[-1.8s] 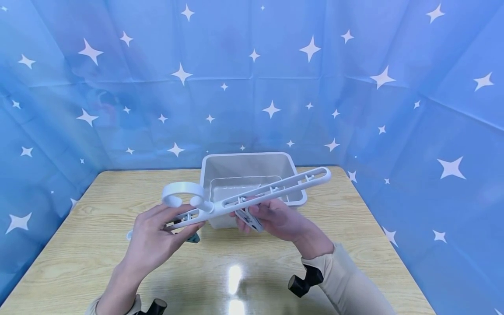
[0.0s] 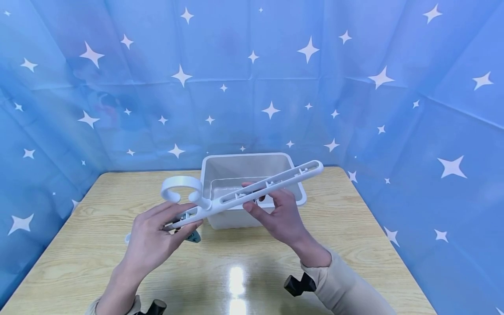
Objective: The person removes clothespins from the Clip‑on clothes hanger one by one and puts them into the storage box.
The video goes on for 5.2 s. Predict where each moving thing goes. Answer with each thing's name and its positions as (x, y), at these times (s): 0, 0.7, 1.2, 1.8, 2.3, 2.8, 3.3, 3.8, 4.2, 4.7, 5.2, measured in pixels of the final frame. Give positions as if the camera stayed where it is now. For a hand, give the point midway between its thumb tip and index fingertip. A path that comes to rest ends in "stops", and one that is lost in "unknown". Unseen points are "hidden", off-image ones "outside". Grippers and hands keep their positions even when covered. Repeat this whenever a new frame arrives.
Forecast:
right hand: (248, 195) (256, 198) (264, 193) (266, 190) (266, 185) (268, 182) (268, 182) (268, 181) stops

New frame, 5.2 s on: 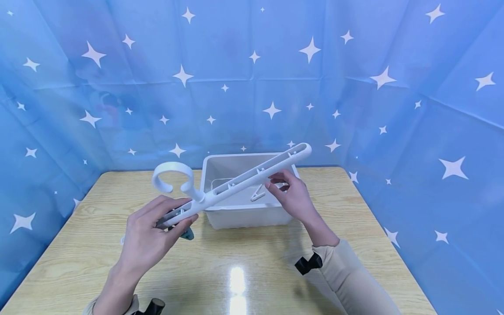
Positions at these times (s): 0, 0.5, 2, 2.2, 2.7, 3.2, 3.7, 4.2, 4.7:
white clip-on clothes hanger: (213, 198) (212, 197) (201, 196) (201, 197) (202, 200) (206, 206) (208, 211) (212, 213) (214, 215)
left hand: (198, 212) (197, 211) (194, 205) (194, 206) (195, 209) (199, 213) (202, 218) (204, 220) (207, 222)
right hand: (273, 180) (272, 180) (271, 186) (271, 187) (270, 188) (270, 191) (266, 199) (262, 205) (262, 210)

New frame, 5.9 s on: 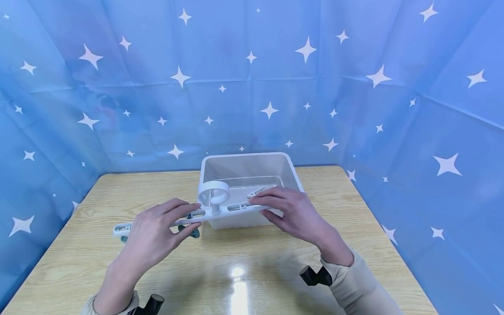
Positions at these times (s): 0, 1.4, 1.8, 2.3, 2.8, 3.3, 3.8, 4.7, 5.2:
white clip-on clothes hanger: (214, 214) (229, 191) (232, 187) (233, 183) (232, 184) (232, 184) (230, 185) (226, 187) (225, 188)
light teal clothespin: (124, 239) (146, 195) (153, 190) (158, 190) (154, 192) (151, 195) (148, 199) (139, 205) (139, 205)
pale pink clothespin: hidden (183, 205) (184, 199) (187, 194) (184, 196) (183, 197) (182, 200) stops
left hand: (205, 218) (184, 203) (175, 202) (160, 196) (149, 185) (151, 185) (150, 188) (143, 194) (146, 196)
right hand: (262, 209) (280, 199) (284, 196) (287, 194) (286, 195) stops

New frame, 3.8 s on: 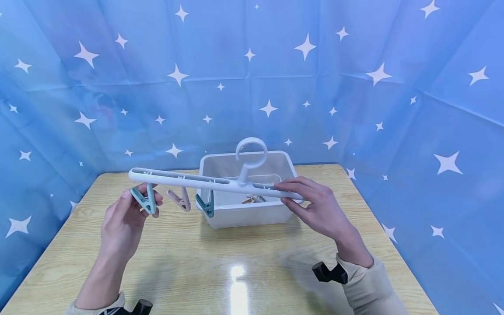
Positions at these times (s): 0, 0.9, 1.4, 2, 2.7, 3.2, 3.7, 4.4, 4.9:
white clip-on clothes hanger: (228, 186) (225, 187) (224, 189) (223, 189) (227, 187) (229, 186) (233, 175) (232, 177) (234, 179)
light teal clothespin: (145, 200) (136, 206) (136, 207) (140, 201) (144, 199) (143, 198) (151, 189) (173, 187) hidden
pale pink clothespin: (180, 200) (178, 201) (177, 202) (169, 212) (175, 210) (176, 207) (183, 189) (184, 193) (185, 195)
left hand: (147, 190) (140, 195) (143, 198) (146, 195) (148, 193) (147, 192) (157, 187) (178, 182) (190, 183)
right hand: (286, 195) (284, 197) (285, 198) (285, 200) (289, 198) (290, 195) (294, 191) stops

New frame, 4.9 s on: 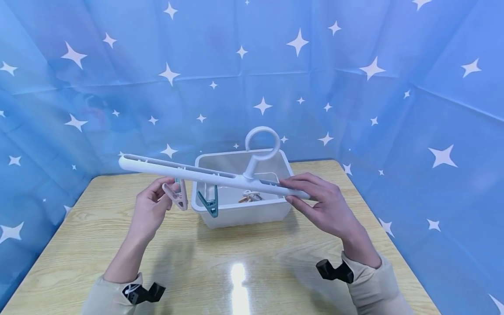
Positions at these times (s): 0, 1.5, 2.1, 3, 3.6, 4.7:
pale pink clothespin: (178, 197) (182, 199) (177, 200) (177, 202) (176, 202) (167, 210)
left hand: (183, 184) (207, 189) (195, 188) (183, 194) (180, 194) (175, 196)

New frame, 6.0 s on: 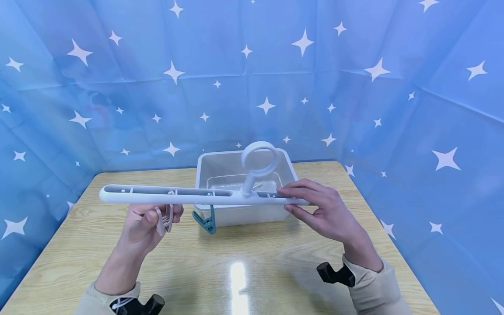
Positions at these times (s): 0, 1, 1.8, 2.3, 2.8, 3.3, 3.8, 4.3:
pale pink clothespin: (165, 219) (169, 214) (173, 207) (173, 206) (170, 205) (175, 199) (179, 200) (181, 198)
left hand: (166, 214) (178, 213) (180, 208) (181, 208) (179, 208) (184, 202) (188, 197) (192, 192)

